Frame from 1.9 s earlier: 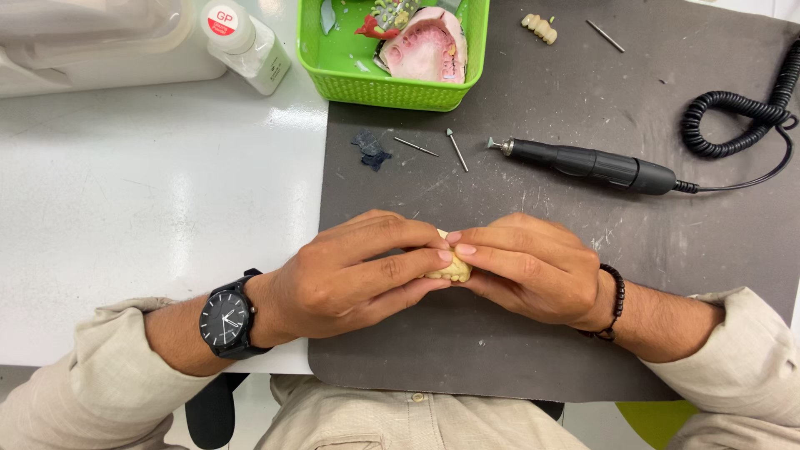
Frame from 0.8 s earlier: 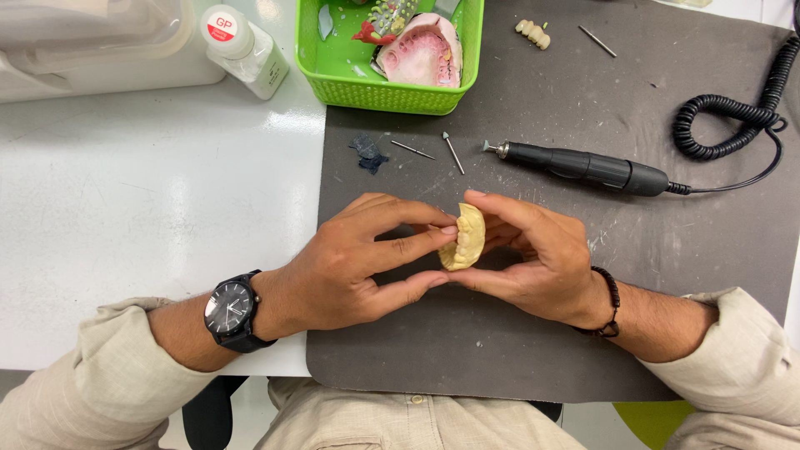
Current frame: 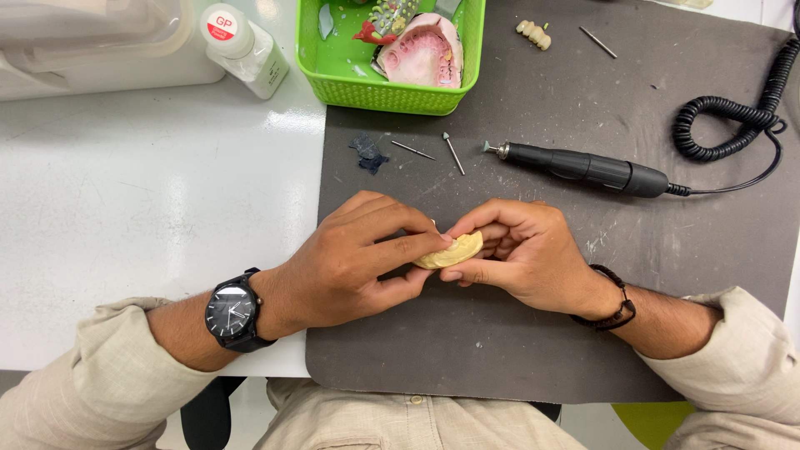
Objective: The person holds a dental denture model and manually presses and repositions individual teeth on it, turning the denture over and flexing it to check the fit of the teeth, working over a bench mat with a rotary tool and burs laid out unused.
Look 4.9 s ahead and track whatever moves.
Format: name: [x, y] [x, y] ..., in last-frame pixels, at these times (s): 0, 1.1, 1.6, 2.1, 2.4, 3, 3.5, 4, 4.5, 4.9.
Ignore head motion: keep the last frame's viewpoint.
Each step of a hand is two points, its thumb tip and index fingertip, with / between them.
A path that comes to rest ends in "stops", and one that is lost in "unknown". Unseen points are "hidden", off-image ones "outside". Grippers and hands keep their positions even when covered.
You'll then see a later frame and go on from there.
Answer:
yellow dental arch model: [451, 251] [423, 233] [424, 234] [424, 233] [424, 234] [428, 236] [427, 236] [426, 236] [438, 249] [445, 246]
small ivory tooth crown: hidden [443, 254] [444, 261] [444, 261] [445, 263] [458, 229] [438, 265] [436, 264] [440, 254] [444, 245]
left hand: [426, 270]/[446, 245] [415, 278]/[421, 261] [415, 275]/[430, 265] [413, 279]/[427, 268] [408, 281]/[426, 267] [407, 285]/[419, 266] [413, 283]/[418, 265] [417, 283]/[421, 267] [422, 276]/[426, 209] [424, 270]/[424, 193]
right hand: [454, 270]/[449, 237] [452, 271]/[444, 243] [449, 271]/[447, 255] [449, 272]/[446, 256] [449, 270]/[449, 255] [458, 238]/[460, 216] [444, 277]/[444, 255] [442, 279]/[445, 261] [446, 268]/[444, 236] [448, 262]/[453, 223]

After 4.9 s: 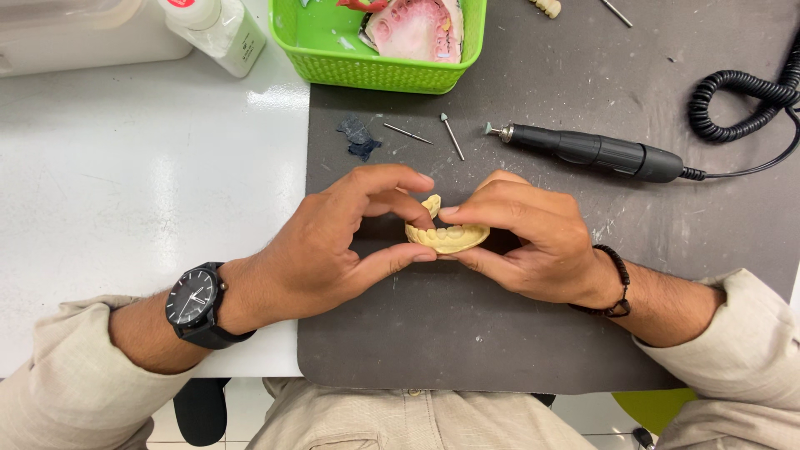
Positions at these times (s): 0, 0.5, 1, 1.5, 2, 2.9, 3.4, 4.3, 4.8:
yellow dental arch model: [442, 235] [439, 236] [441, 233] [419, 209] [431, 223] [426, 218] [418, 211] [414, 219] [421, 233]
small ivory tooth crown: [441, 234] [438, 236] hidden hidden hidden hidden hidden hidden [424, 251]
left hand: [420, 261]/[420, 180] [424, 265]/[439, 220] [429, 276]/[445, 243] [405, 242]/[426, 216] [417, 256]/[422, 224] [413, 255]/[436, 223] [409, 249]/[412, 234] [403, 255]/[411, 242] [410, 282]/[411, 253]
right hand: [445, 251]/[450, 211] [445, 256]/[453, 225] [445, 257]/[470, 222] [447, 241]/[469, 214] [449, 246]/[469, 208] [445, 241]/[464, 210] [443, 242]/[461, 213] [437, 248]/[446, 230] [435, 267]/[436, 239]

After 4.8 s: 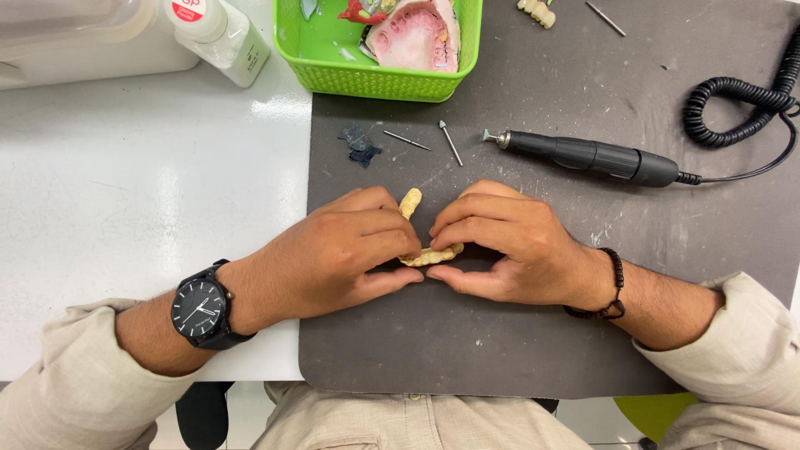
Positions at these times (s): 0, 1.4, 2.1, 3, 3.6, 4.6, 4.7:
yellow dental arch model: [421, 239] [422, 236] [423, 231] [427, 216] [426, 233] [430, 257] [434, 249]
left hand: [411, 287]/[412, 259] [399, 280]/[411, 265] [412, 276]/[411, 250] [416, 279]/[432, 194] [393, 235]/[413, 203] [418, 274]/[432, 247] [419, 269]/[433, 245]
right hand: [436, 272]/[437, 244] [444, 279]/[438, 256] [439, 269]/[434, 243] [453, 223]/[453, 188] [450, 235]/[448, 211] [440, 279]/[456, 235] [440, 274]/[460, 236]

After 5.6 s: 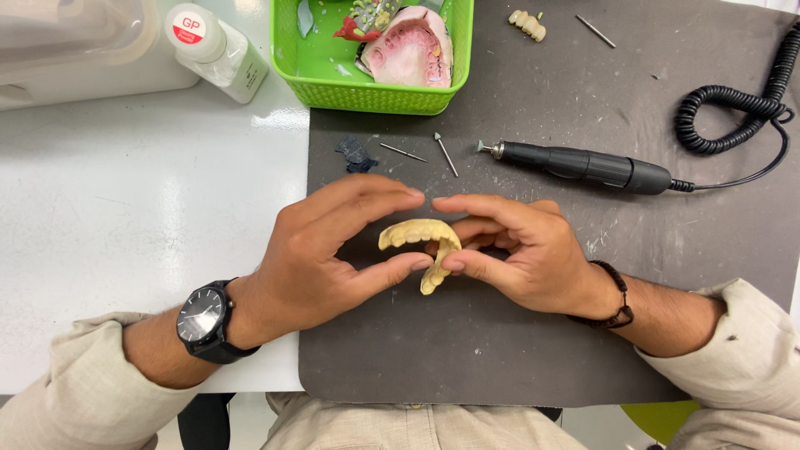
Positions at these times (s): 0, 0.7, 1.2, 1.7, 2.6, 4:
left hand: [422, 261]/[416, 195] [405, 255]/[419, 215] [398, 243]/[412, 200] [411, 264]/[418, 225] [409, 245]/[416, 202] [420, 283]/[425, 256]
right hand: [452, 260]/[439, 203] [471, 214]/[435, 218] [458, 232]/[430, 210] [443, 262]/[431, 222] [448, 255]/[433, 212] [436, 265]/[433, 235]

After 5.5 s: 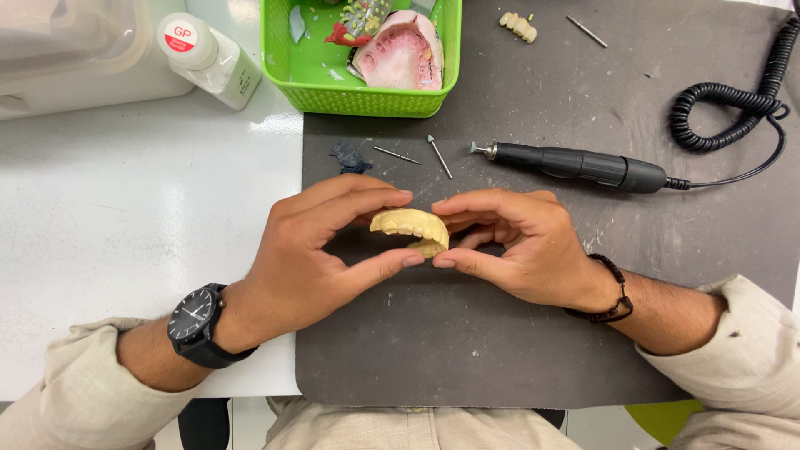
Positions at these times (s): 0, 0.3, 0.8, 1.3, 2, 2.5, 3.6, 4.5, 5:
yellow dental arch model: [415, 230] [415, 254] [435, 238] [442, 234] [419, 259] [426, 248] [431, 245] stops
small ivory tooth crown: [405, 230] [404, 230] [404, 231] hidden hidden hidden [440, 245] stops
left hand: [410, 260]/[405, 200] [416, 274]/[420, 236] [412, 259]/[420, 199] [412, 263]/[418, 216] [420, 281]/[427, 234] [414, 279]/[420, 246] [401, 265]/[410, 234] [410, 277]/[412, 235] [410, 274]/[414, 233]
right hand: [449, 258]/[440, 207] [440, 263]/[433, 229] [466, 231]/[448, 187] [476, 219]/[449, 192] [445, 265]/[434, 232] [447, 254]/[431, 215] [448, 286]/[446, 221] [450, 273]/[455, 219] [448, 271]/[451, 221]

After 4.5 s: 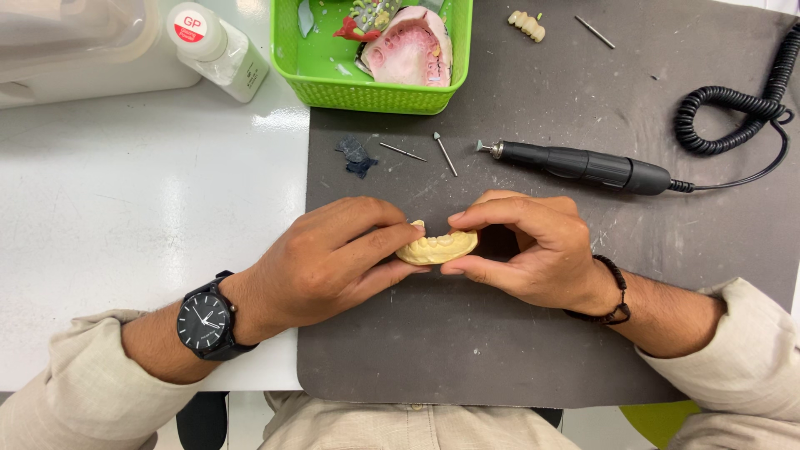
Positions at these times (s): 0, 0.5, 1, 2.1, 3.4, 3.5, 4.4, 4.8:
yellow dental arch model: [436, 246] [436, 243] [433, 243] [425, 227] [435, 236] [435, 238] [435, 284] [440, 268]
left hand: [412, 273]/[415, 232] [411, 270]/[417, 230] [415, 273]/[412, 231] [414, 266]/[422, 222] [405, 240]/[423, 201] [405, 246]/[422, 204] [435, 309]/[433, 286] [432, 303]/[433, 281]
right hand: [451, 271]/[457, 217] [449, 269]/[453, 218] [446, 270]/[452, 220] [438, 256]/[449, 234] [445, 268]/[439, 202] [446, 272]/[441, 204] [435, 290]/[446, 263] [432, 277]/[436, 240]

